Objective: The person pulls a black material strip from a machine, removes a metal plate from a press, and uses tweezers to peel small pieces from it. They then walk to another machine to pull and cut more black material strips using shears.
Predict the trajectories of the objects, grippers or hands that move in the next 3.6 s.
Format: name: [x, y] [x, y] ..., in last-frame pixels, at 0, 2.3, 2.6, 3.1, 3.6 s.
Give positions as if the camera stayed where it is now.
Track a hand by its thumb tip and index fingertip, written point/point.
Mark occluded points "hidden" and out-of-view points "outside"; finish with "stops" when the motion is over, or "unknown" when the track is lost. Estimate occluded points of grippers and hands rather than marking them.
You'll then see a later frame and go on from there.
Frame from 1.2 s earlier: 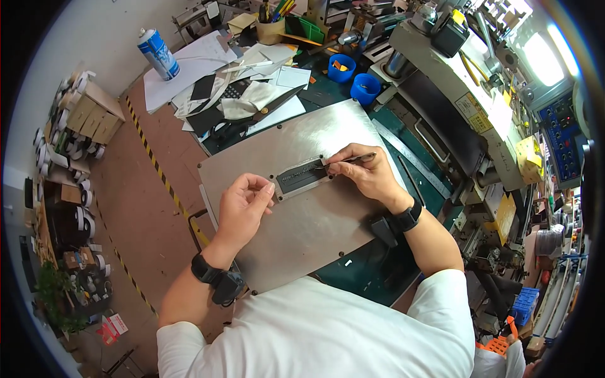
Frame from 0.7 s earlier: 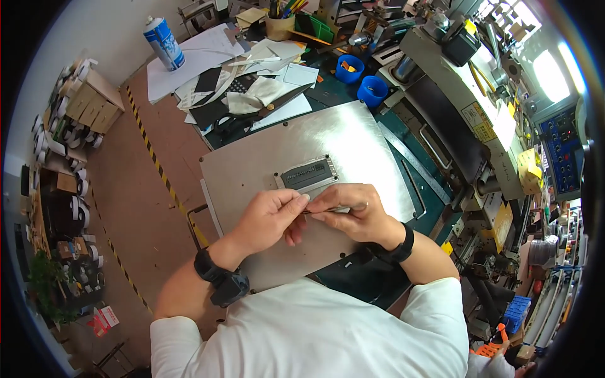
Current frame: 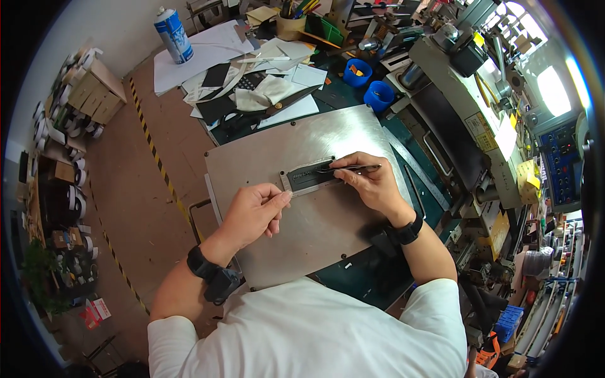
metal tweezers: [350, 168] [330, 181] [350, 185] [345, 169] [352, 169]
left hand: [288, 191]/[286, 209] [275, 189]/[284, 200] [279, 187]/[287, 200] stops
right hand: [339, 172]/[336, 166] [319, 183]/[316, 174] [330, 190]/[330, 181] [334, 176]/[331, 168] [336, 175]/[334, 172]

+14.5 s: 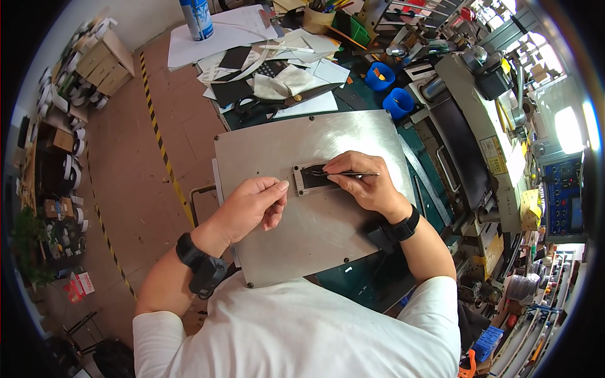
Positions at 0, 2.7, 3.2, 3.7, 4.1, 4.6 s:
metal tweezers: [348, 173] [360, 166] [352, 170] [358, 225] [358, 255] [398, 278]
left hand: [284, 182]/[281, 204] [291, 178]/[283, 206] [289, 179]/[282, 206] [310, 200]/[308, 226] [323, 238]/[309, 253] [211, 184]/[199, 204]
right hand: [334, 179]/[333, 172] [345, 168]/[343, 165] [339, 174]/[338, 169] [344, 219]/[342, 214] [340, 258]/[339, 252] [393, 276]/[394, 274]

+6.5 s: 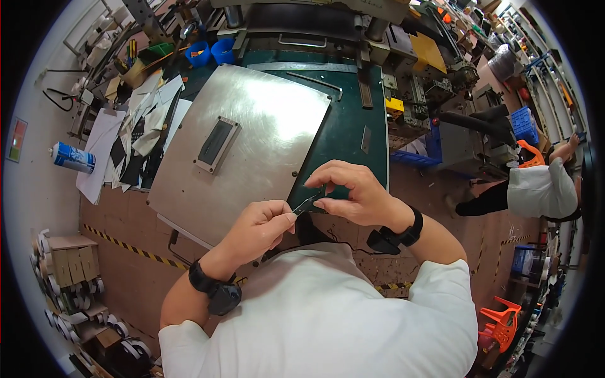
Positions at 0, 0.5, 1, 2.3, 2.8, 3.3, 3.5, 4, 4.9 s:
metal tweezers: [308, 201] [310, 203] [307, 198] [318, 197] [318, 193] [320, 182] [320, 177] [332, 156] [316, 166]
left hand: [293, 215]/[290, 229] [298, 215]/[293, 227] [296, 211]/[293, 225] [310, 204]/[303, 218] [309, 200]/[304, 214] [314, 191]/[310, 205] [314, 183]/[313, 199] [323, 164]/[321, 165] [274, 161]/[280, 170]
right hand: [322, 203]/[311, 182] [322, 201]/[319, 197] [324, 193]/[318, 192] [333, 192]/[329, 190] [333, 189]/[329, 184] [336, 175]/[334, 173] [346, 156]/[342, 152] [355, 139]/[345, 149] [312, 137]/[320, 159]

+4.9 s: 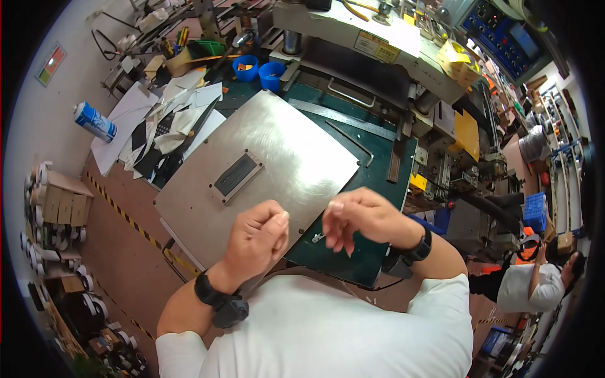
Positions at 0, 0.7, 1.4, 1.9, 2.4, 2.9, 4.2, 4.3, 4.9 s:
thin flat metal strip: hidden [386, 162] [301, 142] [285, 145] [276, 142] [275, 141] [284, 144] [287, 143] [313, 153]
left hand: [286, 222]/[289, 233] [200, 215]/[208, 212] [201, 209]/[212, 214] [206, 197]/[213, 203] [210, 196]/[209, 199] [217, 200]/[214, 198] [231, 215]/[218, 207] [228, 216]/[217, 209] [211, 194]/[229, 209]
right hand: [330, 209]/[330, 230] [381, 161]/[384, 155] [317, 137]/[313, 133] [283, 147]/[274, 144] [275, 148]/[266, 147] [271, 148]/[270, 147] [287, 145]/[283, 141] [292, 142]/[288, 137] [336, 138]/[337, 137]

